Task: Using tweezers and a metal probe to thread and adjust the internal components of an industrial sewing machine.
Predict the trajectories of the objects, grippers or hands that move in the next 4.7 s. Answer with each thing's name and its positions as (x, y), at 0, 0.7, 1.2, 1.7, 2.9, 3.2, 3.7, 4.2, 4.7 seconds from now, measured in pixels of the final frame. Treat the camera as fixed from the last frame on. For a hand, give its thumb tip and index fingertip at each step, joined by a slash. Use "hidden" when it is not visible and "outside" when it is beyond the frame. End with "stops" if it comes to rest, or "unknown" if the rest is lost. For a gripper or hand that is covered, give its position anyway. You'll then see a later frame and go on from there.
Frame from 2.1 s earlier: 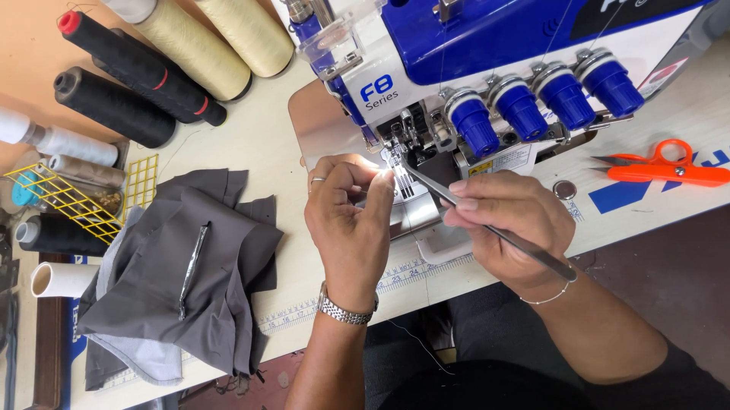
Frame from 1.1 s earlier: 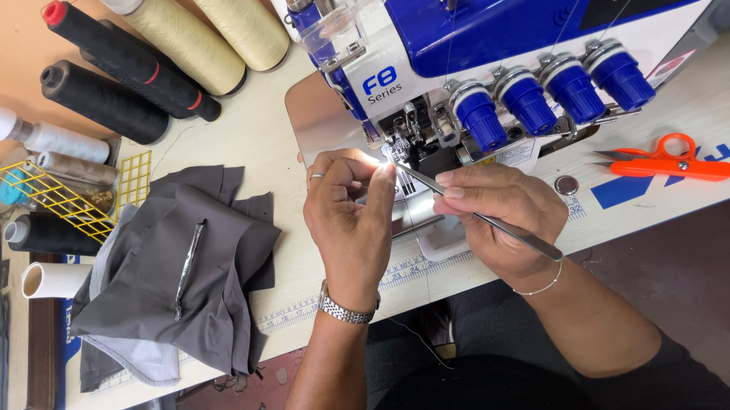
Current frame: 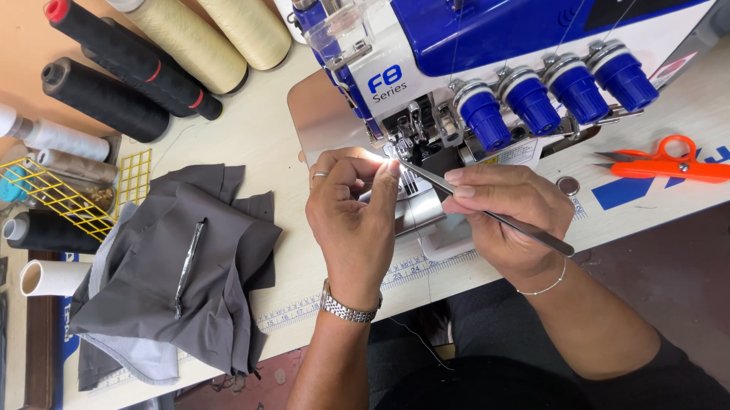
metal tweezers: (485, 210) (484, 209) (539, 253) (496, 296) (425, 249) (425, 251) (422, 245) stops
right hand: (442, 203)/(461, 195) (445, 195)/(458, 194) (497, 239)/(510, 233) (471, 275)/(460, 263) (412, 226)/(393, 242) (413, 231)/(393, 247) (407, 225)/(391, 240) stops

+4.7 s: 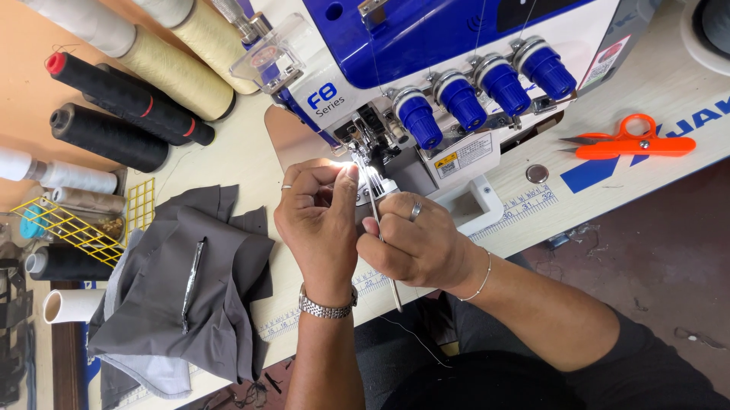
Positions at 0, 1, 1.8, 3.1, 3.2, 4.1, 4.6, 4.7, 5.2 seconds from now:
metal tweezers: (382, 239) (400, 259) (446, 332) (466, 269) (470, 273) (457, 279) (448, 290) (446, 288) (475, 261)
thin sewing thread: (359, 165) (372, 192) (394, 239) (391, 250) (392, 247) (386, 232) (389, 236) (388, 235) (357, 222)
left hand: (350, 169)/(349, 177) (365, 197)/(363, 194) (387, 237)/(387, 245) (354, 234)/(355, 231) (353, 225)/(353, 224) (352, 211)/(354, 202) (367, 219)/(369, 213) (361, 218)/(365, 210) (341, 220)/(352, 220)
right hand: (367, 224)/(357, 241) (382, 237)/(370, 253) (440, 324)/(435, 349) (426, 266)/(426, 279) (432, 269)/(432, 284) (423, 271)/(418, 282) (411, 284)/(409, 292) (411, 280)/(407, 289) (432, 248)/(438, 237)

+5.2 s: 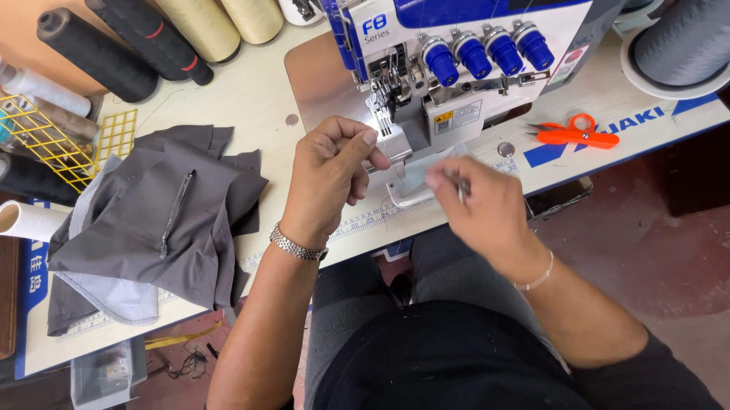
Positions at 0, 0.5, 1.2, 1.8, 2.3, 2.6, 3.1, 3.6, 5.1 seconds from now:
metal tweezers: (462, 191) (422, 145) (442, 151) (453, 154) (462, 157) (419, 144) (406, 120) (406, 129) (419, 136)
thin sewing thread: (380, 139) (380, 145) (397, 148) (400, 148) (400, 141) (391, 127) (390, 122) (381, 126) (386, 128)
left hand: (369, 133)/(375, 138) (380, 154)/(382, 152) (380, 155)/(405, 132) (382, 136)/(389, 140) (378, 131)/(382, 133) (368, 109)/(379, 115) (381, 118)/(387, 124) (372, 119)/(370, 128) (373, 113)/(372, 122)
right hand: (431, 177)/(434, 172) (380, 132)/(378, 146) (400, 155)/(401, 154) (472, 188)/(484, 180) (430, 146)/(420, 141) (407, 130)/(401, 128) (404, 109)/(396, 113) (412, 116)/(394, 118) (398, 127)/(394, 102)

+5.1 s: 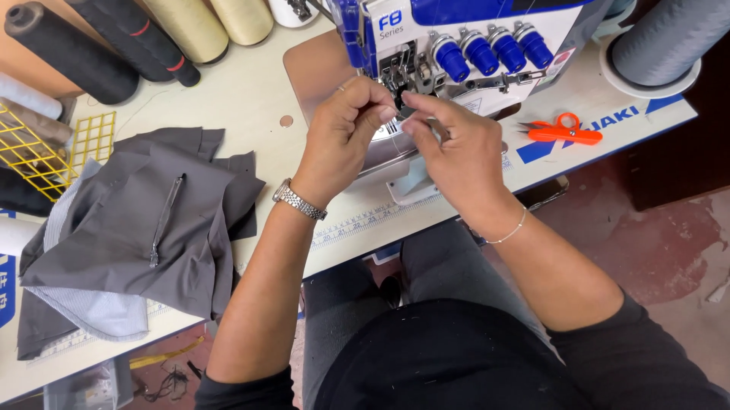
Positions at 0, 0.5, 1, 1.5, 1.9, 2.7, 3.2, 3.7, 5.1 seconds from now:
metal tweezers: (439, 128) (476, 132) (504, 138) (480, 154) (471, 160) (581, 95) (577, 102) stops
orange thread snips: (562, 132) (562, 132) (562, 132) (562, 132) (562, 132) (562, 132) (553, 127) (553, 128) (496, 125)
thin sewing thread: (399, 123) (414, 129) (450, 137) (443, 145) (442, 148) (436, 151) (439, 146) (441, 142) (436, 127)
left hand: (388, 107)/(387, 116) (376, 102)/(381, 107) (428, 164)/(448, 133) (438, 145)/(444, 124) (440, 148)/(439, 121) (435, 159)/(430, 132) (433, 159)/(427, 134) (439, 160)/(427, 128) (430, 150)/(430, 109)
right hand: (409, 122)/(406, 98) (454, 125)/(443, 122) (458, 142)/(460, 128) (441, 152)/(449, 147) (436, 157)/(447, 152) (578, 108)/(550, 100) (540, 130)/(542, 112) (532, 136)/(534, 108) (469, 143)/(466, 114)

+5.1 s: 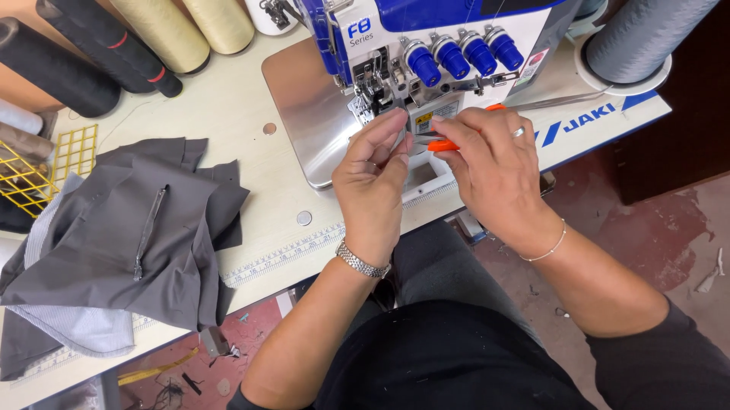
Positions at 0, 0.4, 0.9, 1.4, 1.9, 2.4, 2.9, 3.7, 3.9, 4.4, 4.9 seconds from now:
orange thread snips: (462, 131) (457, 130) (441, 135) (468, 138) (485, 143) (494, 145) stops
thin sewing thread: (409, 133) (408, 133) (406, 142) (397, 140) (380, 126) (364, 114) (369, 127) (379, 173) (382, 186) (398, 203) (414, 229)
left hand: (405, 156)/(402, 116) (400, 155)/(402, 117) (405, 152)/(404, 111) (392, 153)/(389, 110) (396, 176)/(405, 153) (357, 115)/(351, 113) (349, 129)/(351, 130) (393, 223)/(395, 227) (397, 252)/(399, 258) (414, 300)/(411, 310) (428, 324)/(420, 323)
right hand: (443, 147)/(437, 119) (438, 144)/(436, 118) (423, 145)/(421, 129) (448, 142)/(450, 120) (478, 157)/(469, 144) (417, 148)/(414, 142) (386, 135)/(390, 136) (379, 118)/(382, 119) (379, 118)/(383, 119) (379, 115)/(383, 119) (375, 136)/(382, 139)

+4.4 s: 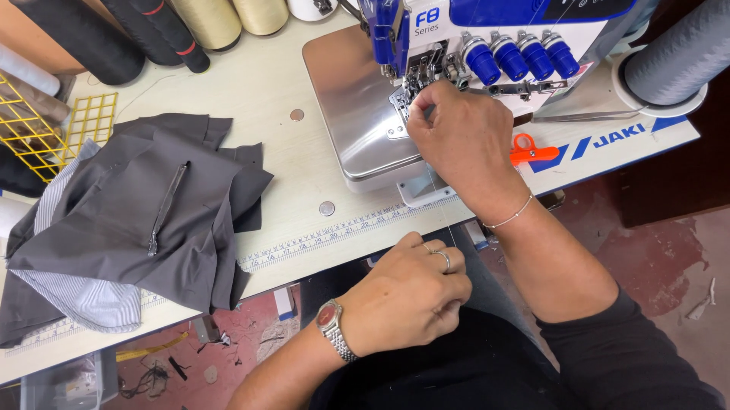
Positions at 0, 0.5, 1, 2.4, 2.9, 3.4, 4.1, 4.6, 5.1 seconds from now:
thin sewing thread: (439, 199) (453, 227) (414, 140) (421, 133) (421, 151) (425, 160) (433, 200) (440, 188) (425, 183)
left hand: (450, 298)/(446, 308) (462, 323)/(453, 322) (410, 110)/(396, 114) (398, 119)/(408, 109) (404, 134)/(414, 130) (430, 200)/(447, 193) (435, 231)/(445, 214) (441, 189)/(446, 169) (397, 133)/(399, 128)
right hand: (424, 109)/(428, 114) (419, 130)/(425, 133) (414, 155)/(404, 153) (435, 175)/(425, 151) (433, 190)/(421, 165) (430, 160)/(412, 158) (437, 201)/(421, 198) (446, 211)/(437, 223) (436, 207)/(421, 207)

